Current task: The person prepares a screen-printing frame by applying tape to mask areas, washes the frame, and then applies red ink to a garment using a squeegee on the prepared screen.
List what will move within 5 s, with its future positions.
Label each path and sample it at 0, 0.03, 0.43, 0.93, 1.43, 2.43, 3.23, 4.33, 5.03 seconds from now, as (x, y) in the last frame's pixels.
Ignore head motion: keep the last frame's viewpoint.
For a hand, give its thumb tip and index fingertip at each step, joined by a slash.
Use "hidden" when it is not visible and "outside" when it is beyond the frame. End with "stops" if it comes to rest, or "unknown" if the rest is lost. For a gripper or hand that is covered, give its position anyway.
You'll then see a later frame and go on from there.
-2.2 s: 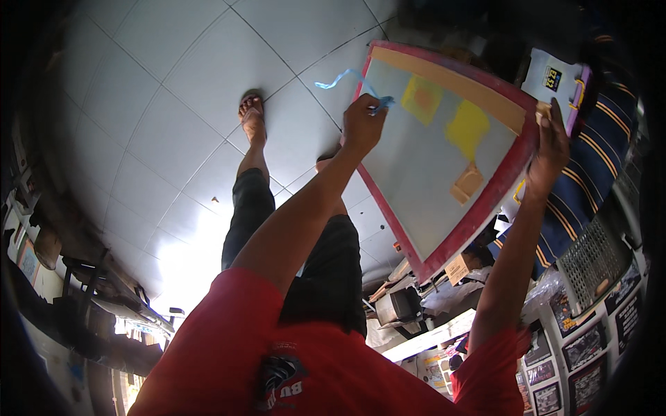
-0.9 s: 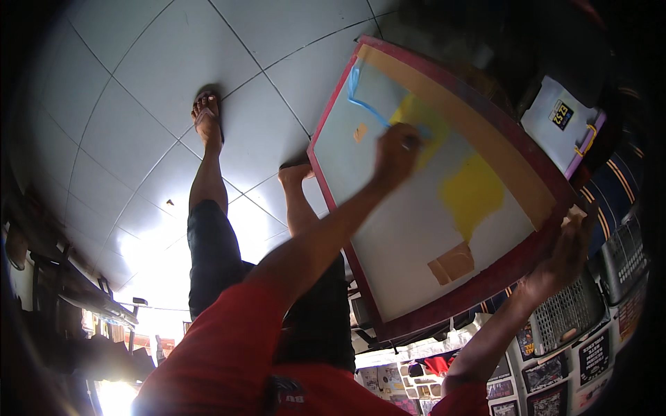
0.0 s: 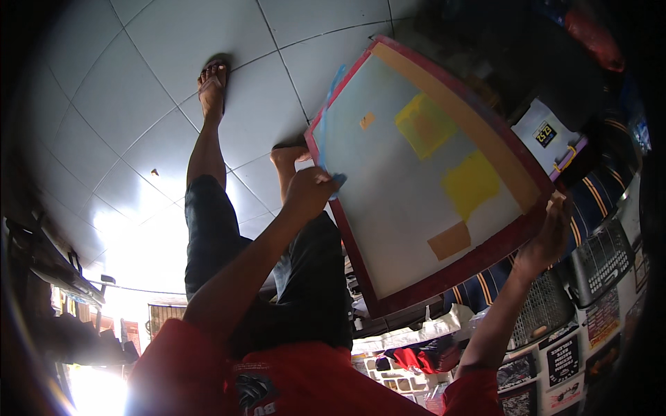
blue cloth strip: (323, 151) (314, 156) (290, 166) (304, 158) (286, 156) (290, 152) (293, 154) (293, 154) (331, 127)
small piece of brown tape: (558, 197) (563, 197) (474, 89) (415, 97) (414, 102) (421, 110) (416, 110) stops
left hand: (339, 182)/(330, 183) (334, 187)/(323, 189) (328, 200)/(318, 202) (319, 196)/(317, 195) (327, 197)/(315, 196) (321, 195)/(318, 192) (323, 195)/(320, 192) (326, 188)/(318, 187) (337, 131)/(331, 127)
right hand: (554, 209)/(562, 199) (557, 209)/(567, 199) (489, 95)/(494, 89) (420, 87)/(421, 86) (420, 96)/(412, 84) (432, 102)/(421, 88) (430, 106)/(420, 103) (415, 97)/(413, 65) (576, 169)/(604, 135)

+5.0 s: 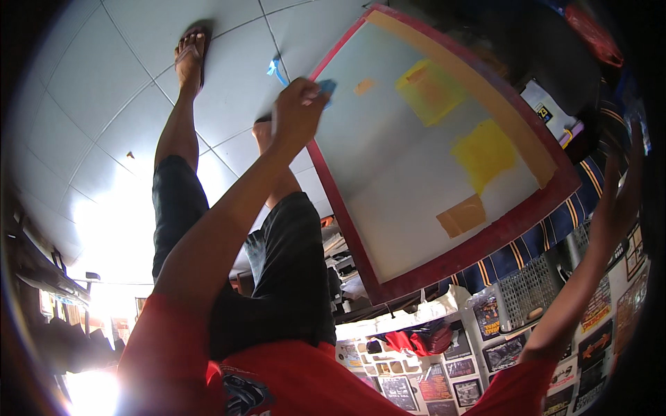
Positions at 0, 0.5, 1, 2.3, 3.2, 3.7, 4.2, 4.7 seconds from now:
screen-printing frame with yellow ink patches: (429, 156) (438, 155) (439, 154) (419, 143) (247, 264) (111, 227) hidden hidden
blue cloth strip: (321, 89) (367, 49) (376, 47) (221, 132) hidden hidden hidden hidden
left hand: (328, 94)/(320, 90) (403, 71)/(401, 65) (414, 69)/(411, 61) (232, 186)/(229, 170) outside/(179, 378) unknown
right hand: (599, 142)/(622, 113) (533, 199)/(570, 183) (527, 199)/(569, 183) (531, 179)/(568, 189) outside outside (452, 185)/(416, 140) unknown

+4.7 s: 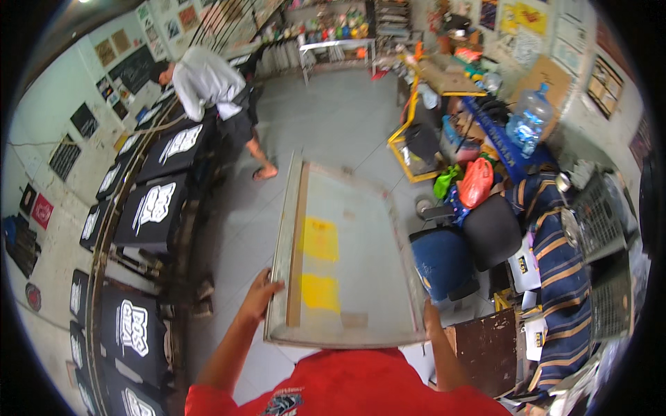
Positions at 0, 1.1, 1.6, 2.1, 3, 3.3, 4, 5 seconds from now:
screen-printing frame with yellow ink patches: (349, 260) (338, 65) (319, 60) (347, 39) (377, 37) (382, 33) (388, 24) (392, 22)
left hand: (281, 286)/(280, 275) (290, 87)/(290, 92) (286, 74)/(285, 79) (316, 51)/(315, 54) (352, 38)/(353, 41) (359, 34)/(358, 36) (370, 26)/(370, 28) (377, 23)/(377, 25)
right hand: (426, 297)/(420, 308) (394, 102)/(394, 109) (361, 72)/(362, 79) (379, 57)/(378, 63) (392, 49)/(390, 54) (396, 45)/(394, 49) (410, 32)/(412, 36) (415, 29)/(414, 32)

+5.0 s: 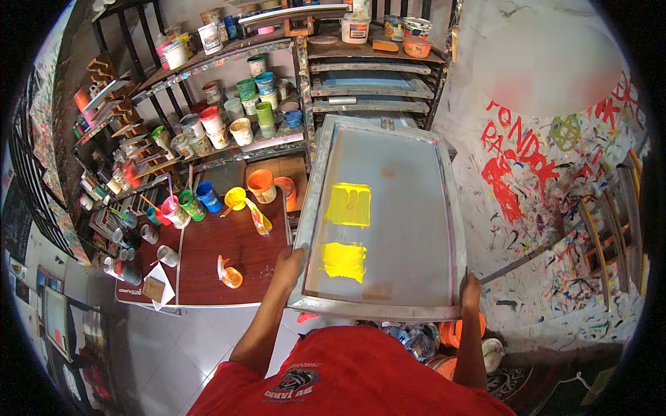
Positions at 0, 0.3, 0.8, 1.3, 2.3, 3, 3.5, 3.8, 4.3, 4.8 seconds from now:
screen-printing frame with yellow ink patches: (382, 213) (383, 204) (380, 201) (381, 188) (381, 174) (379, 157) (376, 149) (377, 148) (378, 147) (382, 141)
left hand: (302, 250)/(305, 249) (306, 241)/(306, 241) (310, 233)/(310, 234) (305, 225)/(309, 227) (299, 203)/(304, 203) (301, 174)/(305, 174) (302, 159)/(305, 161) (304, 159)/(307, 163) (304, 178)/(307, 182) (302, 178)/(305, 181)
right hand: (472, 271)/(463, 282) (471, 258)/(465, 270) (472, 249)/(465, 260) (464, 229)/(460, 237) (459, 211)/(454, 219) (452, 179)/(442, 187) (443, 165)/(434, 172) (442, 165)/(433, 170) (440, 170)/(433, 172) (445, 165)/(438, 164)

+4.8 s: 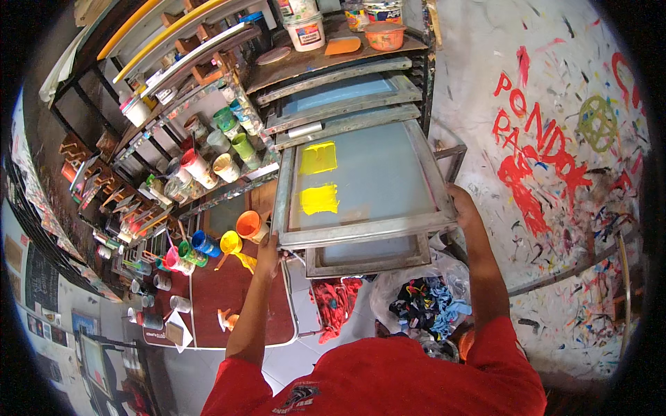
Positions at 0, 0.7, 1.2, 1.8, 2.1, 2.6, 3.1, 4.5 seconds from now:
screen-printing frame with yellow ink patches: (360, 175) (358, 165) (356, 154) (356, 153) (356, 151) (351, 153) (351, 153) hidden
left hand: (275, 232)/(281, 233) (281, 214)/(285, 215) (283, 197)/(287, 200) (285, 190)/(288, 191) (286, 187)/(291, 192) (280, 212)/(295, 213) (311, 347)/(320, 346) outside
right hand: (447, 186)/(440, 184) (437, 172)/(432, 167) (433, 153)/(428, 151) (435, 150)/(429, 150) (447, 160)/(436, 163) (448, 203)/(433, 204) (364, 310)/(360, 317) (200, 386)/(206, 387)

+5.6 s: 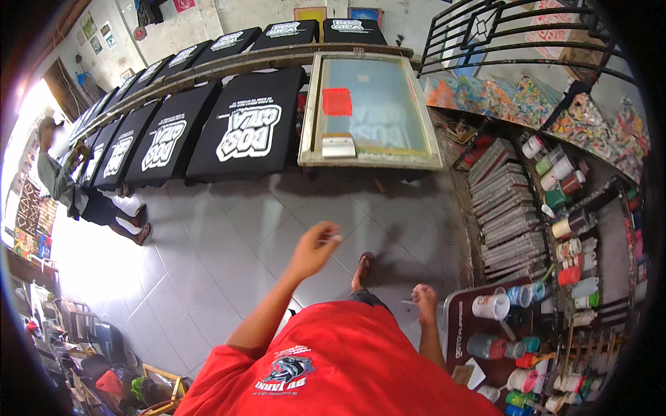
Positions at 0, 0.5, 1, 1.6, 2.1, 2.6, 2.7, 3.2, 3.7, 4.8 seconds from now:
screen-printing frame with red ink patch: (366, 109) (366, 109) (367, 106) (371, 99) (430, 119) (415, 119) (402, 115) (366, 114) (368, 114) (363, 115)
metal-handled squeegee: (338, 146) (338, 146) (338, 146) (340, 153) (400, 174) (388, 174) (374, 173) (336, 171) (338, 167) (336, 155)
left hand: (337, 238)/(336, 230) (298, 155)/(288, 153) (308, 148)/(306, 155) (302, 144)/(301, 155) (365, 144)/(361, 152) (349, 155)/(348, 166) (333, 155)/(333, 166) (295, 165)/(297, 176) (298, 160)/(300, 172) (308, 159)/(304, 169)
right hand: (420, 286)/(417, 289) (448, 148)/(446, 153) (443, 153)/(440, 160) (455, 155)/(455, 163) (501, 211)/(495, 217) (499, 196)/(490, 203) (489, 190)/(484, 198) (453, 165)/(448, 177) (451, 163)/(448, 173) (352, 194)/(351, 169)

